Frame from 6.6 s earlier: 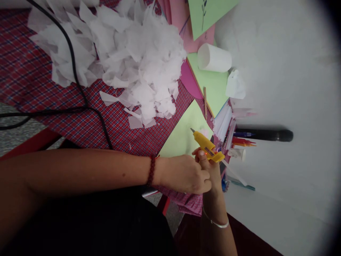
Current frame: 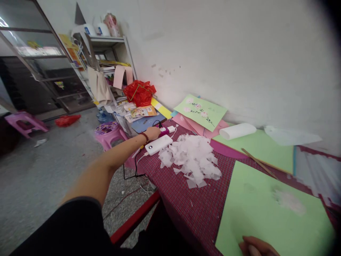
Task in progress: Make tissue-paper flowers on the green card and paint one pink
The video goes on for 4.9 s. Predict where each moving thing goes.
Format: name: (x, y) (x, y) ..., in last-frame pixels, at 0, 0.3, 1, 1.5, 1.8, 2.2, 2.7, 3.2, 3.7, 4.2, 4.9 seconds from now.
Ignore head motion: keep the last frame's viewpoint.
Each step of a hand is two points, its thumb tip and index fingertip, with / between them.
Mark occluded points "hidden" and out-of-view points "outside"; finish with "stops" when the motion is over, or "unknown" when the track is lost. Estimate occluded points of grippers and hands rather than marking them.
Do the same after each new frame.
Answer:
wooden tweezers: (259, 164) (259, 164) (259, 164) (259, 164) (258, 160) (262, 149) (285, 182) (327, 242) (326, 243) (331, 243) (327, 243)
left hand: (159, 135)/(158, 136) (140, 139)/(141, 139) (164, 141)/(167, 137) (232, 193)/(227, 194) (225, 240)/(226, 240) (233, 252)/(228, 247) (238, 247)/(237, 244) (164, 161)/(163, 157) (171, 156)/(170, 157) (194, 141)/(197, 137) (182, 160)/(180, 160)

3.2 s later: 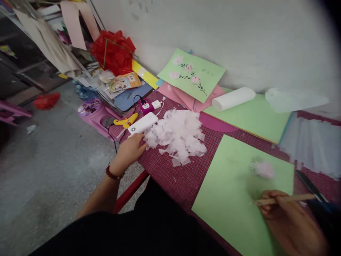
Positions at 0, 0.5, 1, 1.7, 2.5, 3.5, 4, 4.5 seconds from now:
wooden tweezers: (285, 199) (284, 199) (288, 200) (285, 200) (277, 193) (273, 195) (265, 193) (262, 193)
small white tissue piece: hidden hidden hidden (156, 136) (251, 177) (249, 180) (245, 178) (238, 180)
left hand: (146, 144)/(146, 139) (154, 138)/(154, 139) (179, 119)/(183, 114) (163, 143)/(161, 143) (239, 165)/(235, 166) (249, 182)/(243, 180) (242, 182)/(243, 174) (240, 187)/(235, 185)
right hand: (274, 195)/(269, 195) (273, 197)/(268, 195) (278, 202)/(272, 198) (275, 197)/(272, 197) (262, 180)/(261, 187) (252, 188)/(253, 177) (251, 182)/(250, 185) (243, 184)/(241, 183)

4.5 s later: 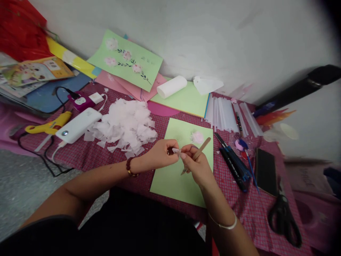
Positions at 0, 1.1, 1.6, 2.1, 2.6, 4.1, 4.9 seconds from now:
wooden tweezers: (196, 156) (196, 155) (227, 134) (209, 128) (198, 128) (212, 131) (201, 138)
small white tissue piece: (177, 151) (174, 151) (180, 131) (181, 133) (179, 133) stops
left hand: (178, 156)/(175, 156) (173, 149)/(170, 149) (183, 130)/(183, 132) (180, 130)/(183, 128) (179, 131)/(182, 129) (181, 109)/(180, 109) (150, 123)/(151, 125)
right hand: (179, 153)/(181, 154) (182, 152)/(183, 154) (215, 130)/(213, 130) (200, 127)/(202, 128) (191, 128)/(191, 129) (204, 129)/(203, 130) (196, 136)/(192, 138)

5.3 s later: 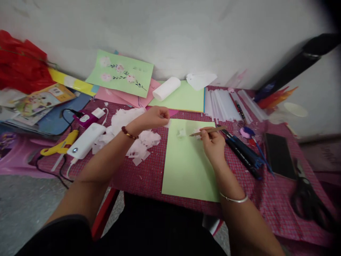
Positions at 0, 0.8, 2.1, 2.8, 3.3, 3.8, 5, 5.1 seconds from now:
wooden tweezers: (208, 131) (198, 129) (201, 129) (211, 128) (215, 128) (203, 132) (206, 131) (206, 131)
small white tissue piece: (167, 124) (177, 131) (182, 134) stops
left hand: (165, 123)/(166, 123) (176, 129)/(176, 129) (183, 132)/(176, 132) (177, 129)/(177, 132) (181, 134)/(185, 127) (170, 132)/(172, 132) (179, 130)/(177, 132) (178, 129)/(177, 131)
right hand: (203, 130)/(200, 132) (194, 128)/(192, 130) (196, 128)/(195, 130) (206, 126)/(205, 128) (210, 124)/(209, 127) (197, 131)/(195, 132) (201, 129)/(200, 130) (201, 130)/(200, 130)

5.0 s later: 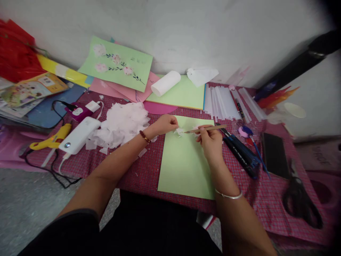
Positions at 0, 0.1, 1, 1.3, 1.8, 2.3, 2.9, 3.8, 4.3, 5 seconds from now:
wooden tweezers: (205, 129) (205, 129) (213, 128) (218, 127) (205, 128) (207, 126) (219, 126) (213, 125) (200, 125) (207, 124)
left hand: (177, 127)/(175, 129) (177, 126)/(176, 128) (187, 122)/(184, 125) (179, 126)/(177, 127) (180, 128)/(178, 130) (187, 126)/(185, 129) (184, 117)/(181, 122) (177, 127)/(179, 131) (176, 127)/(179, 130) (172, 120)/(181, 117)
right hand: (201, 127)/(199, 128) (200, 127)/(199, 128) (208, 125)/(206, 126) (212, 124)/(210, 125) (200, 126)/(198, 127) (203, 123)/(201, 125) (217, 122)/(215, 124) (207, 122)/(206, 125) (194, 124)/(193, 126) (204, 122)/(202, 123)

